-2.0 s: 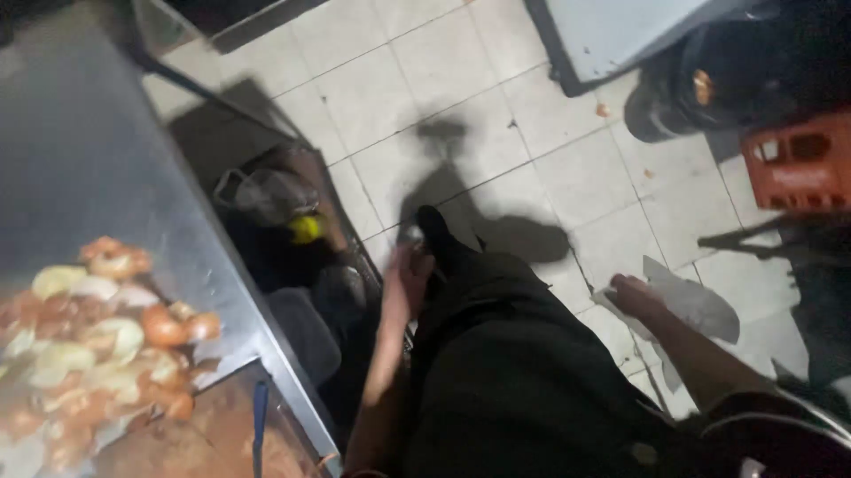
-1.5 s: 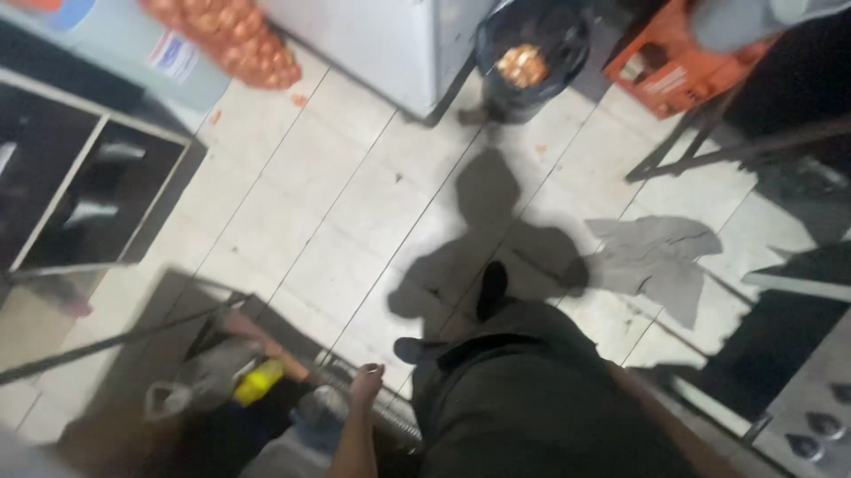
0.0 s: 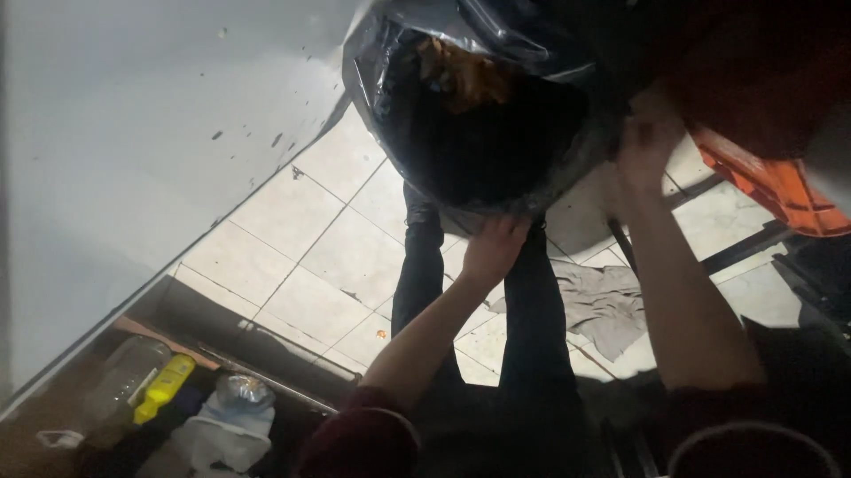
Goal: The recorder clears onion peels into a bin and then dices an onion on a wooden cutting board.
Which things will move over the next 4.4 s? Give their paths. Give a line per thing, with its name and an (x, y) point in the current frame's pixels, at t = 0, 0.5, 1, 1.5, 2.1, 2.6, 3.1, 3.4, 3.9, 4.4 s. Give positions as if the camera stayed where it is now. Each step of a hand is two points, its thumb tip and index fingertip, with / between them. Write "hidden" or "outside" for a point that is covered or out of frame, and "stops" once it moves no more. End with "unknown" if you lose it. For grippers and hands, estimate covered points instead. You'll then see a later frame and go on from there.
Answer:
bin lined with black bag: (476, 109) (624, 113) (609, 243) outside outside outside outside outside outside outside
left hand: (518, 238)/(525, 218) (498, 216)/(489, 197) (480, 253)/(469, 226) outside outside outside outside outside outside outside
right hand: (629, 121)/(636, 109) (654, 142)/(723, 93) (723, 119)/(730, 101) (657, 459)/(670, 431) outside outside outside outside outside outside

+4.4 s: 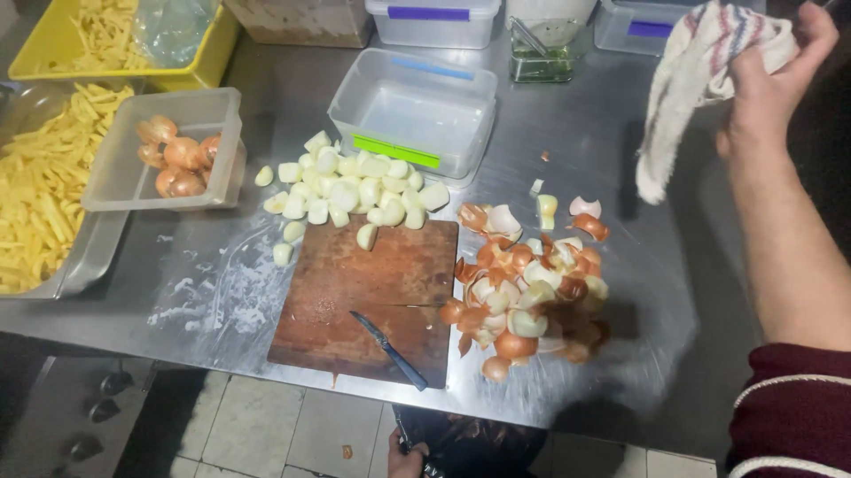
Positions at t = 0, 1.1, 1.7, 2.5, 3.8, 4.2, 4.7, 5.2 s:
bin lined with black bag: (465, 441) (472, 463) (458, 457) (453, 441) (456, 455) (444, 436) stops
white striped cloth: (698, 73) (567, 340) (609, 238) (502, 297) (498, 208) (503, 255) (501, 213) (494, 223)
pile of onion peels: (529, 285) (471, 330) (477, 326) (482, 362) (457, 372) stops
left hand: (424, 447)/(404, 426) (427, 468)/(415, 444) (409, 474)/(391, 446) (409, 455)/(391, 431) (410, 473)/(393, 448) (400, 467)/(382, 444) stops
right hand: (737, 61)/(794, 17) (539, 352)/(531, 325) (590, 240)/(619, 221) (487, 296)/(477, 286) (494, 219)/(494, 196) (501, 253)/(491, 240) (460, 226)/(460, 213) (485, 223)/(484, 192)

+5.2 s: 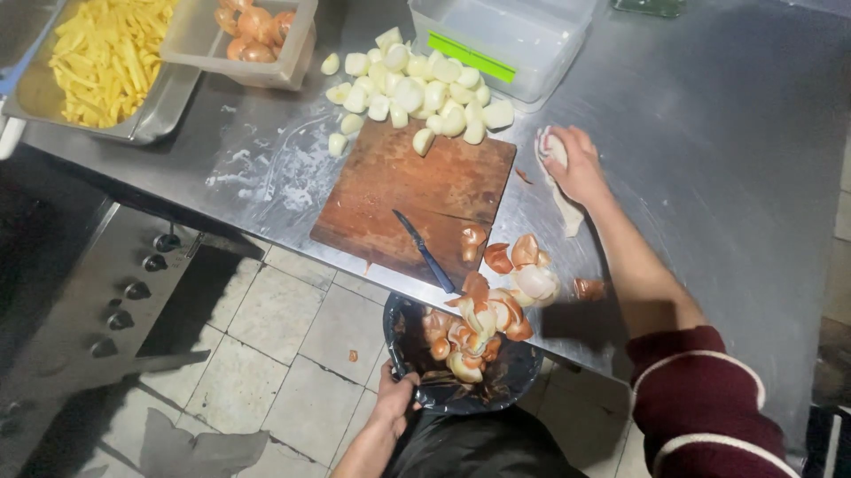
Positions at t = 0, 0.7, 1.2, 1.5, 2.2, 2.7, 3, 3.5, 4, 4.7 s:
bin lined with black bag: (461, 358) (476, 372) (465, 367) (458, 361) (454, 353) (455, 362) (444, 358) (434, 360) (405, 349) (368, 371)
white striped cloth: (556, 166) (598, 250) (568, 292) (482, 189) (498, 236) (546, 251) (492, 316) (468, 336) (453, 350) (415, 301)
pile of onion peels: (499, 292) (499, 292) (484, 300) (483, 291) (494, 291) (438, 348) (438, 348) (438, 348) (438, 348) (376, 368)
left hand: (417, 379)/(404, 358) (425, 379)/(412, 355) (422, 380)/(408, 357) (413, 374)/(399, 353) (414, 373)/(397, 351) (415, 374)/(401, 351) (413, 373)/(399, 350) (405, 378)/(389, 357) (388, 377)/(374, 358) (382, 386)/(364, 366)
right hand: (546, 164)/(553, 130) (612, 247)/(597, 219) (579, 305)/(590, 286) (487, 199)/(486, 175) (495, 245)/(494, 225) (547, 257)/(549, 241) (503, 316)/(503, 300) (468, 330)/(460, 314) (453, 353)/(445, 332) (421, 323)/(404, 305)

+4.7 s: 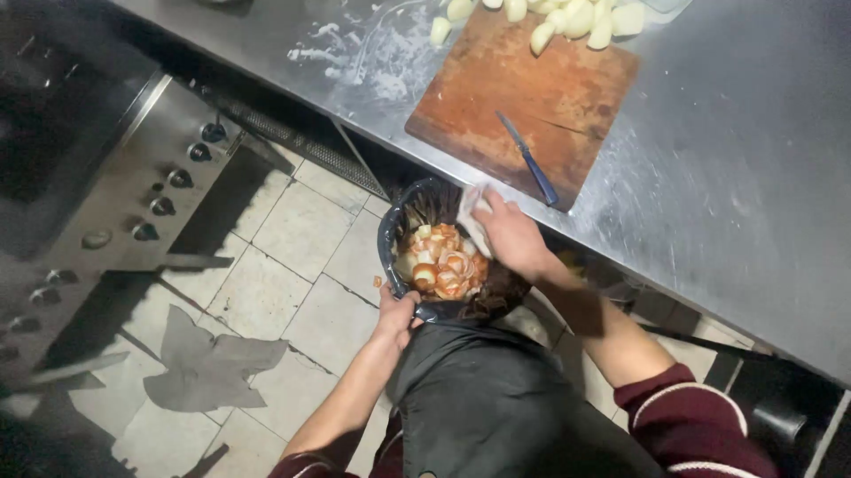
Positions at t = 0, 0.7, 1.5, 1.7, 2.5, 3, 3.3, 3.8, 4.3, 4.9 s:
bin lined with black bag: (449, 255) (354, 347) outside outside hidden hidden hidden hidden hidden hidden
white striped cloth: (473, 215) (546, 289) (607, 350) (624, 326) (762, 70) stops
pile of onion peels: (443, 263) (374, 350) outside outside hidden hidden hidden hidden hidden hidden
blue-handled knife: (528, 159) hidden hidden hidden (517, 3) (570, 40) (557, 69) (638, 88) (597, 98) (517, 11)
wooden cutting board: (524, 104) (524, 104) (524, 104) (524, 104) (524, 104) outside (510, 7) stops
peeled onion piece: (541, 39) (541, 39) (541, 39) (541, 39) (541, 39) (541, 39) (541, 39) (527, 4) outside outside
left hand: (419, 298)/(400, 279) (405, 350)/(396, 358) (417, 393)/(410, 387) (438, 379)/(432, 370) (406, 194)/(408, 189) (429, 23)/outside (478, 24)/outside outside (496, 49)/(513, 15) (481, 35)/(508, 20)
right hand: (482, 234)/(468, 213) (631, 346)/(629, 330) (629, 351)/(625, 329) (652, 330)/(654, 304) (524, 74)/(548, 56) (564, 101)/(575, 102) (555, 114)/(567, 117) (629, 145)/(635, 141) (590, 141)/(597, 132) (518, 66)/(526, 61)

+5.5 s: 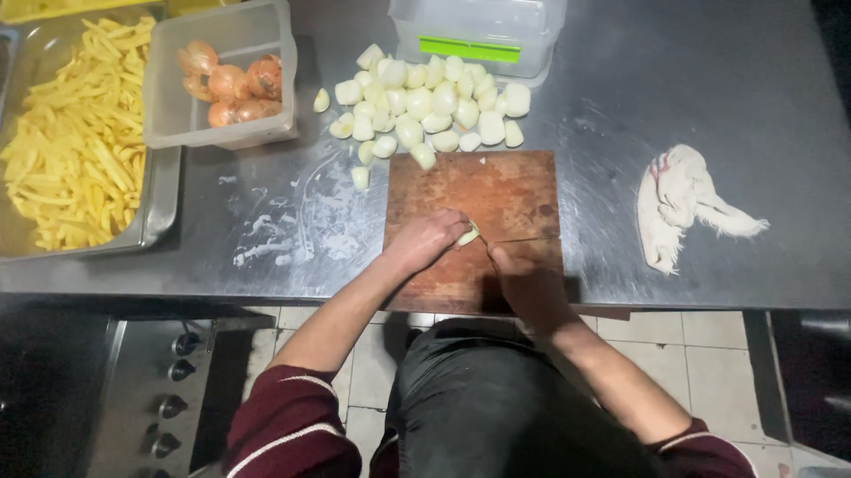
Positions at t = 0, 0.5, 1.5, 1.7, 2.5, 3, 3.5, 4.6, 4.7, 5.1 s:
blue-handled knife: (485, 243) (483, 243) (477, 240) (477, 240) (472, 240) (465, 240) (512, 249) (484, 228) stops
left hand: (453, 241)/(464, 228) (453, 241)/(464, 229) (451, 241)/(464, 229) (451, 243)/(462, 231) (448, 245)/(460, 234) (445, 246)/(456, 236) (460, 231)/(474, 215) (475, 235)/(470, 215) stops
right hand: (499, 259)/(491, 251) (492, 258)/(491, 247) (498, 266)/(492, 250) (494, 263)/(489, 249) (495, 266)/(484, 246) (493, 272)/(481, 248) (533, 277)/(526, 252) (496, 249)/(496, 236) (506, 261)/(500, 242) (493, 247)/(487, 231)

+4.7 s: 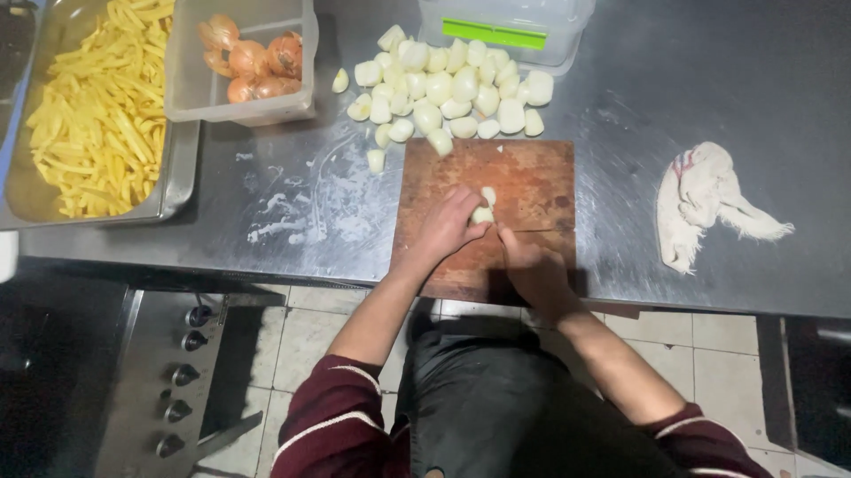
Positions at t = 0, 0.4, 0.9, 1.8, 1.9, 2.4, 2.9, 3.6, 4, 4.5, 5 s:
blue-handled knife: (496, 222) (494, 216) (508, 205) (595, 240) (632, 245) (648, 225) (529, 73) outside (710, 161) (658, 218) (555, 200)
wooden cutting board: (485, 220) (485, 220) (485, 220) (499, 233) (511, 254) (518, 236) (507, 98) (447, 104) (584, 255) (513, 238) (495, 215)
peeled onion piece: (481, 214) (482, 216) (475, 220) (356, 199) (356, 199) (356, 199) (356, 199) (356, 199) (356, 199) (356, 199) hidden
diced onion bits: (489, 195) (489, 195) (497, 196) (505, 205) (514, 221) (517, 196) (512, 45) (515, 17) outside stops
left hand: (486, 227)/(482, 208) (486, 228)/(482, 207) (480, 231)/(471, 211) (421, 252)/(396, 236) (416, 267)/(407, 254) (424, 259)/(427, 233) (412, 109)/(418, 92) (369, 159)/(362, 127) (455, 283)/(483, 259) (447, 249)/(458, 226) (392, 194)/(376, 175)
right hand: (518, 256)/(513, 237) (506, 241)/(500, 225) (516, 232)/(529, 224) (601, 263)/(600, 266) (625, 265)/(617, 267) (655, 250)/(650, 251) (560, 74)/(558, 65) (623, 5)/outside (713, 146)/(688, 166) (661, 227)/(636, 228) (561, 204)/(547, 207)

